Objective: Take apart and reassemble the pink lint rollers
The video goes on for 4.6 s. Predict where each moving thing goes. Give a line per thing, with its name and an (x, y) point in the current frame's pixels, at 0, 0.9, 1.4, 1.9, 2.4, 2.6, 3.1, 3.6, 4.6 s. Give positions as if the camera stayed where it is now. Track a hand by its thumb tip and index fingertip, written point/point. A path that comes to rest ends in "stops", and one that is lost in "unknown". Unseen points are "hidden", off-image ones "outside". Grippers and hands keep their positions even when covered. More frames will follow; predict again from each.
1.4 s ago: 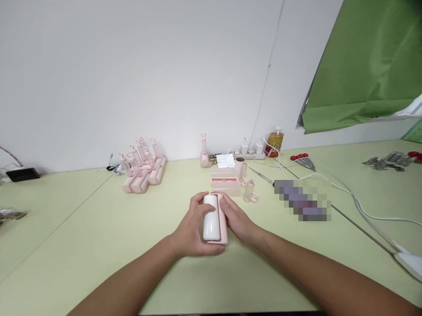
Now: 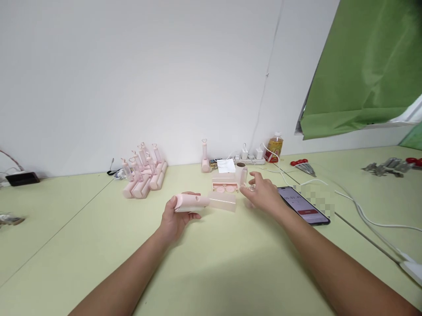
pink lint roller head with white roll: (192, 202) (193, 209) (196, 211) (193, 207) (194, 211) (195, 213) (197, 219) (201, 221) (206, 233)
clear tube handle: hidden (218, 211) (216, 214) (214, 216) (212, 217) (213, 219) (215, 221) (226, 224) (226, 228)
left hand: (178, 195)/(196, 196) (189, 210)/(200, 199) (193, 221)/(200, 201) (183, 209)/(198, 199) (183, 209)/(201, 204) (190, 217)/(202, 206) (200, 230)/(205, 208) (206, 235)/(208, 211) (216, 251)/(216, 232)
right hand: (242, 186)/(248, 175) (221, 214)/(219, 215) (216, 216)/(213, 217) (215, 220)/(209, 215) (216, 223)/(208, 215) (215, 223)/(207, 219) (215, 221)/(210, 218) (224, 200)/(221, 205) (231, 193)/(227, 200)

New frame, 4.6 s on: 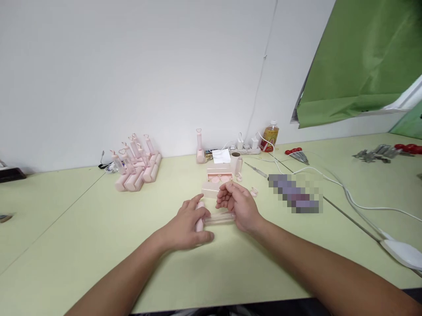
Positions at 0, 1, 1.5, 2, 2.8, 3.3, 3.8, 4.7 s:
pink lint roller head with white roll: (200, 223) (181, 227) (175, 235) (163, 217) (161, 216) (159, 218) (169, 192) (200, 190)
clear tube handle: (220, 218) (202, 209) (202, 209) (196, 222) (197, 224) (196, 227) (195, 198) hidden
pink handle cap with loop: (254, 192) (216, 204) (214, 206) (205, 223) (205, 222) (203, 225) (216, 203) hidden
translucent roller cover: (211, 190) (211, 190) (211, 190) (211, 190) (211, 190) (211, 190) (211, 190) (219, 178)
left hand: (209, 240)/(210, 221) (197, 219)/(191, 218) (201, 218)/(194, 217) (194, 226)/(193, 228) (197, 224)/(192, 229) (197, 228)/(194, 230) (213, 221)/(214, 215) (195, 200)/(194, 208)
right hand: (225, 184)/(221, 191) (216, 203)/(216, 206) (214, 207)/(211, 209) (206, 225)/(215, 231) (205, 225)/(214, 234) (202, 226)/(212, 237) (210, 198)/(212, 212) (226, 187)/(224, 176)

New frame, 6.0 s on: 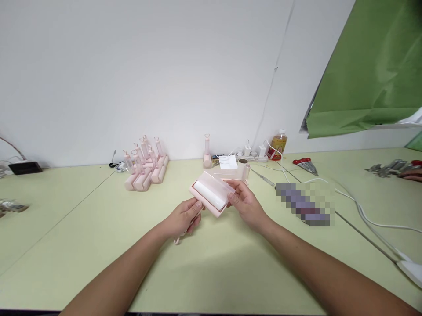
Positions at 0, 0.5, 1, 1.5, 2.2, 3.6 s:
pink lint roller head with white roll: (210, 197) (209, 198) (209, 200) (210, 203) (212, 208) (152, 192)
clear tube handle: (189, 225) (189, 224) (189, 227) (190, 231) (199, 206) hidden
pink handle cap with loop: (177, 241) (176, 240) (178, 242) (178, 245) (187, 204) hidden
translucent roller cover: (218, 186) (216, 190) (214, 194) (215, 198) (215, 214) (155, 195)
left hand: (203, 202)/(203, 214) (203, 204)/(202, 215) (205, 205)/(204, 216) (205, 205)/(206, 217) (203, 212)/(204, 201) (149, 179)/(144, 183)
right hand: (228, 193)/(224, 183) (224, 197)/(219, 187) (222, 203)/(215, 189) (217, 209)/(213, 191) (223, 195)/(211, 212) (213, 214)/(208, 215)

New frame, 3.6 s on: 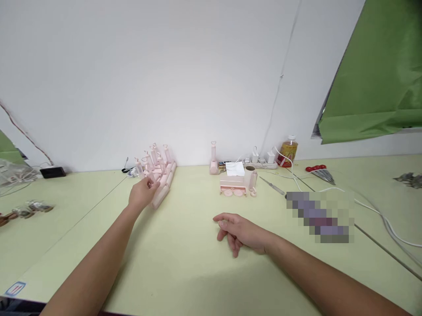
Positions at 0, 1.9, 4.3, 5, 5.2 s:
pink lint roller head with white roll: (160, 197) (143, 200) (143, 200) (149, 199) (149, 193)
translucent roller cover: (163, 199) (144, 204) (144, 204) (150, 202) (150, 197)
left hand: (158, 184)/(153, 188) (145, 159)/(144, 155) unknown

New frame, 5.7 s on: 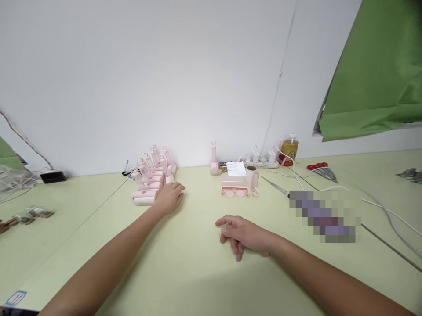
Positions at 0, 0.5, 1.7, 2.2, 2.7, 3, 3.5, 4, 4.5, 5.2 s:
pink lint roller frame with clear handle: (214, 163) (214, 163) (211, 158) (224, 199) (196, 201) (210, 210) (233, 214) (226, 226) (228, 229) (235, 253)
translucent roller cover: hidden hidden (214, 167) (235, 203) (224, 220) (221, 217) (215, 210) stops
white adhesive roll: hidden hidden hidden (230, 204) (204, 202) (220, 214) (239, 211) (233, 223) (233, 223) (233, 233)
left hand: (180, 195)/(182, 193) (174, 192)/(174, 195) (212, 155)/(208, 159) (216, 193)/(215, 198) (186, 188)/(192, 195) (201, 198)/(207, 203) (190, 195)/(197, 197) (220, 226)/(217, 231) (218, 216)/(214, 214) (224, 234)/(217, 228)
right hand: (221, 229)/(215, 227) (220, 229)/(214, 227) (219, 231)/(213, 227) (229, 202)/(221, 203) (232, 227)/(223, 207) (230, 207)/(227, 193) (230, 206)/(229, 201) (223, 215)/(224, 212) (223, 219)/(224, 215) (226, 243)/(217, 230)

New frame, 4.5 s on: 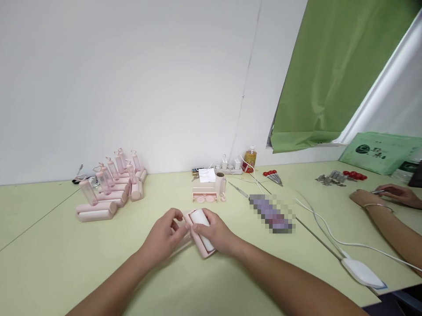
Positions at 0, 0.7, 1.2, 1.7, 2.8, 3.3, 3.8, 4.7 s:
pink lint roller frame with clear handle: (196, 237) (203, 261) (201, 252) (189, 252) stops
white adhesive roll: (203, 230) (202, 241) (198, 229) (209, 218) (201, 233) (201, 232) (205, 216) (204, 214)
small pink roll end plug: hidden hidden hidden hidden (188, 232) (186, 230) (175, 218) hidden
left hand: (188, 225)/(185, 223) (193, 243)/(187, 237) (190, 236)/(181, 232) (184, 241)/(180, 239) (184, 238)/(193, 227) (183, 240)/(187, 226) (173, 224)/(176, 216) (159, 215)/(165, 203)
right hand: (193, 227)/(194, 222) (195, 252)/(187, 240) (191, 238)/(187, 234) (201, 213)/(197, 207) (197, 242)/(189, 224) (196, 240)/(189, 226) (200, 220)/(197, 209) (200, 218)/(197, 209)

